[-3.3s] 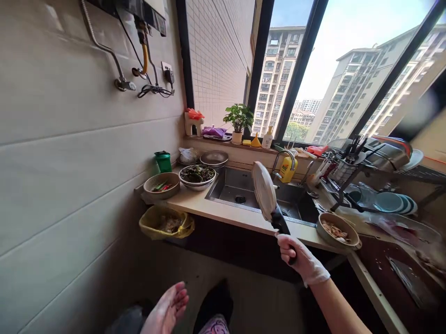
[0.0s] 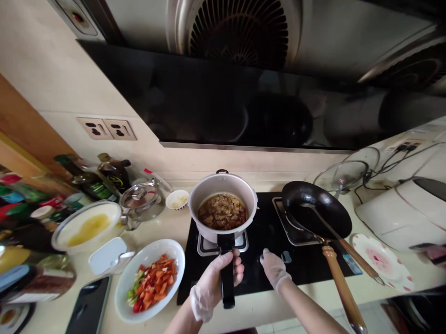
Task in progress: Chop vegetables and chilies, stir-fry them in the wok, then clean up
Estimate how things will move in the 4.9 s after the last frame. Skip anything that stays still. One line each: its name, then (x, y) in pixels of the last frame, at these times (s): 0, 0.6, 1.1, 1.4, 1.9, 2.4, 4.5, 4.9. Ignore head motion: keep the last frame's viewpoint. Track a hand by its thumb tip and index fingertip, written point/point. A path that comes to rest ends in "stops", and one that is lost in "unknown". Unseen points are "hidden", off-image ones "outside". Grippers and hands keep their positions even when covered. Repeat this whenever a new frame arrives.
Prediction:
silver pressure cooker pot: (223, 208) (226, 205) (226, 204) (226, 204) (225, 204) (225, 204) (146, 230) (160, 215)
black wok with wooden handle: (316, 211) (316, 211) (316, 211) (316, 211) (316, 211) (316, 211) hidden (230, 213)
braised meat pieces: (222, 212) (228, 212) (226, 216) (226, 216) (227, 217) (228, 216) (134, 275) (160, 250)
left hand: (234, 254)/(237, 254) (234, 252)/(239, 252) (233, 253)/(237, 253) (233, 253)/(237, 253) (234, 254)/(237, 254) (234, 254)/(238, 254) outside outside

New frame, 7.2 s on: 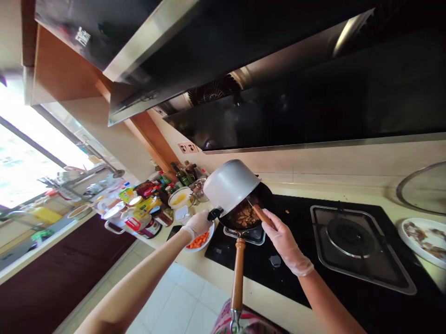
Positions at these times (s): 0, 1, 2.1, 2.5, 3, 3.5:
silver pressure cooker pot: (232, 187) (219, 187) (223, 190) (223, 188) (217, 190) (216, 189)
metal spatula with wooden handle: (255, 209) (257, 198) (255, 209) (251, 211) (264, 213) (251, 217)
left hand: (211, 222)/(209, 218) (208, 234)/(204, 228) (214, 236)/(211, 232) (216, 237)/(215, 230) (213, 236)/(210, 231) (213, 237)/(210, 232)
right hand: (264, 223)/(263, 210) (260, 214)/(258, 202) (273, 233)/(269, 221) (269, 236)/(264, 221) (282, 236)/(276, 219) (266, 236)/(262, 222)

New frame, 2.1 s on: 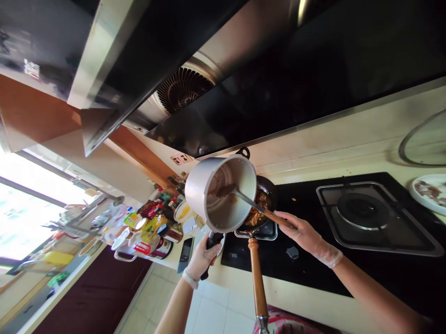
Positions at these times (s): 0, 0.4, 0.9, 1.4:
metal spatula with wooden handle: (255, 206) (253, 208) (266, 207) (255, 214)
right hand: (281, 225)/(274, 214) (278, 230)/(270, 216) (290, 227)/(281, 211) (275, 230)/(268, 217)

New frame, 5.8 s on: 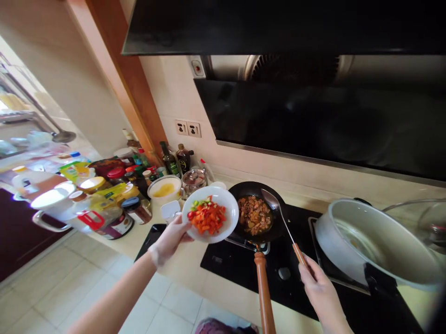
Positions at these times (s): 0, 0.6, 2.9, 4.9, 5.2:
metal spatula with wooden handle: (289, 232) (280, 222) (287, 212) (261, 203) (262, 208)
white deep plate: (210, 214) (244, 189) (175, 253) stops
chopped carrots and chilies: (207, 216) (265, 217) (236, 219) stops
left hand: (196, 224)/(195, 212) (230, 193)/(232, 178) (267, 306)/(267, 310) (255, 310)/(250, 310) (254, 311)/(250, 309)
right hand: (300, 263)/(300, 255) (292, 260)/(294, 244) (302, 211)/(302, 213) (266, 215)/(264, 215) unknown

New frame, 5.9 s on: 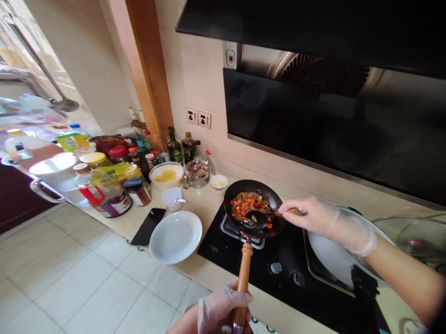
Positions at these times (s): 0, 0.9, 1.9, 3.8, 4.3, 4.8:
metal spatula with wooden handle: (273, 214) (268, 196) (268, 195) (287, 220) (291, 199) (270, 211)
right hand: (289, 214)/(287, 217) (280, 213)/(275, 214) (282, 183)/(283, 184) (303, 227)/(303, 223) (302, 194)/(299, 200) (280, 227)/(273, 225)

